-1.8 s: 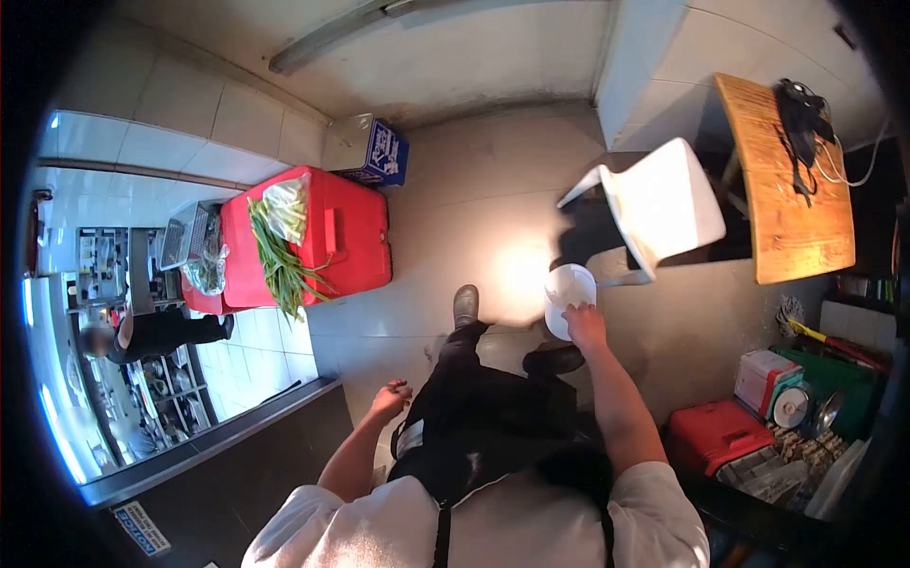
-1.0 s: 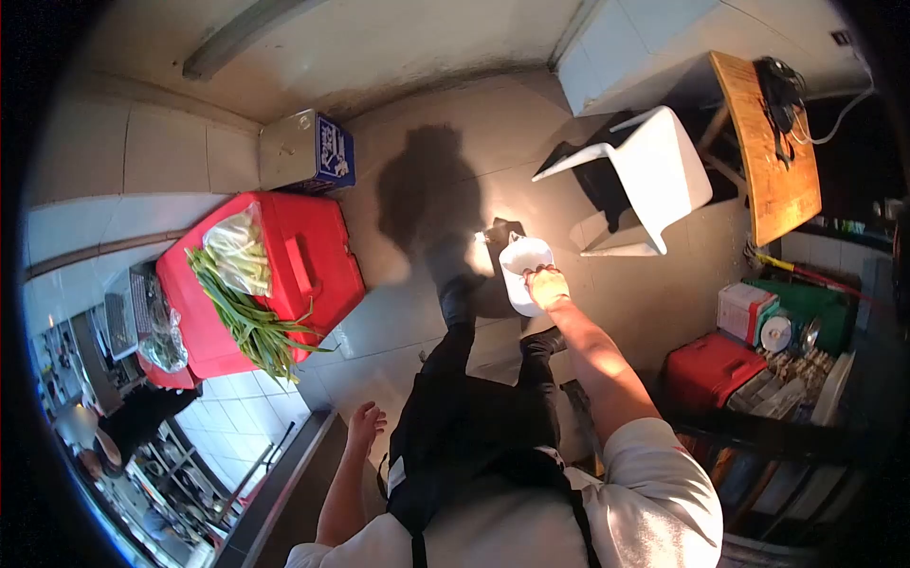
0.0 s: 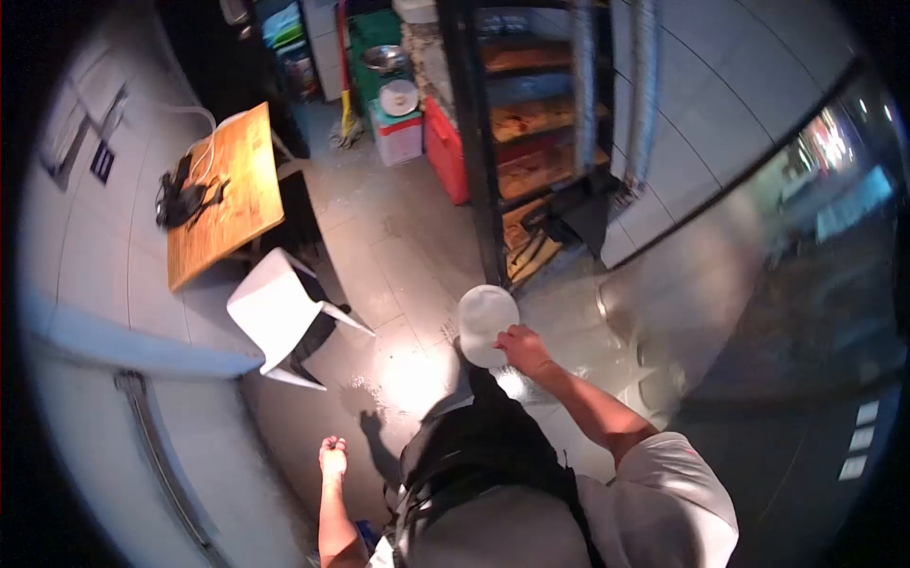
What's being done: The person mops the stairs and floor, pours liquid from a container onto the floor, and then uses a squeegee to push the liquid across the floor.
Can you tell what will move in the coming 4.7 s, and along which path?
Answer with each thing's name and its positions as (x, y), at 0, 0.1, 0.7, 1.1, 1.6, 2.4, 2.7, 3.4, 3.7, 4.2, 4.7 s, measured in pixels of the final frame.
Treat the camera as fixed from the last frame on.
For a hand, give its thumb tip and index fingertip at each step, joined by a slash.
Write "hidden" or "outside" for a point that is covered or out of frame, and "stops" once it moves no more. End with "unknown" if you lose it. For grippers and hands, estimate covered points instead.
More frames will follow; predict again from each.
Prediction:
translucent white plastic pitcher: (488, 324) (512, 326) (659, 337) (723, 299) (775, 257) (755, 137) (731, 128) (721, 108) hidden hidden hidden
clear plastic strip curtain: (739, 256) (739, 256) (739, 256) (739, 256) (807, 200) (789, 194) (787, 190) (781, 212) (758, 229) (759, 212) (729, 212)
left hand: (342, 442)/(339, 440) (334, 419)/(331, 416) (505, 370)/(499, 362) (745, 279)/(745, 274) (793, 232)/(791, 222) (803, 189)/(788, 179) (805, 193)/(782, 173) (801, 203)/(783, 187) (803, 199)/(782, 190) (797, 271)/(788, 258) (596, 412)/(581, 423)
right hand: (497, 347)/(505, 344) (519, 347)/(527, 346) (658, 348)/(662, 354) (722, 308)/(723, 315) (776, 264)/(777, 269) (753, 139)/(754, 140) (730, 108)/(729, 110) (724, 112)/(724, 105) (735, 182)/(736, 181) (713, 243)/(704, 226) (643, 316)/(650, 318)

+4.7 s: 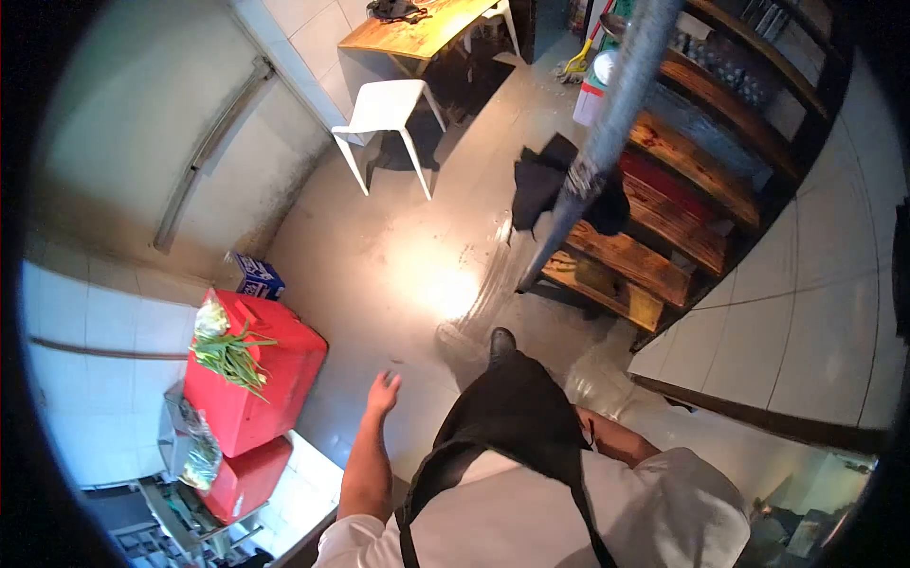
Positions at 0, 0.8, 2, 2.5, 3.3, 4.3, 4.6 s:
red-handled mop with yellow clamp: (597, 24) (597, 24) (597, 24) (638, 9) outside outside outside
left hand: (400, 377)/(390, 371) (360, 132)/(358, 138) outside outside outside outside outside
right hand: (557, 410)/(564, 425) (505, 202)/(499, 220) outside outside outside outside outside

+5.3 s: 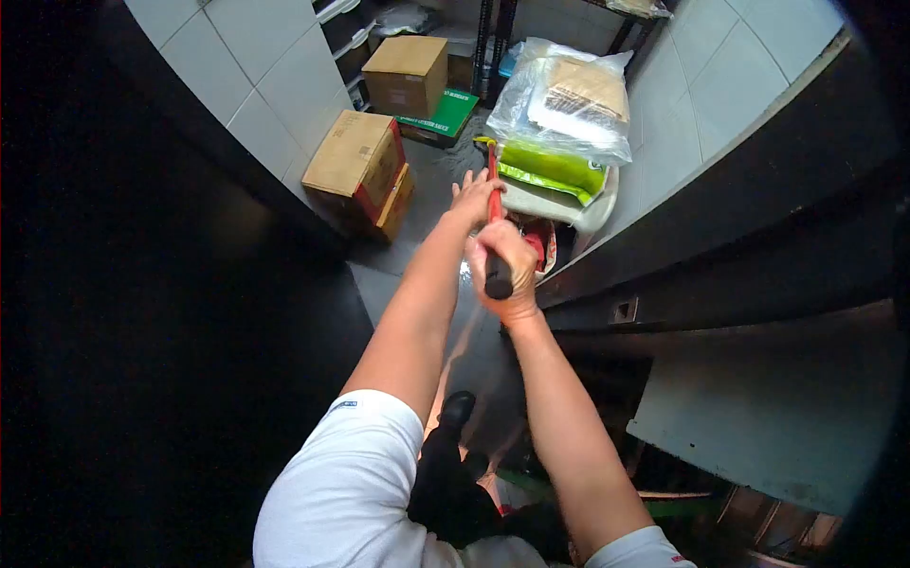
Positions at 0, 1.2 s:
red-handled mop with yellow clamp: (493, 199) (463, 215)
left hand: (501, 214)/(500, 193) (486, 216)/(472, 207)
right hand: (476, 246)/(483, 246) (510, 272)/(516, 274)

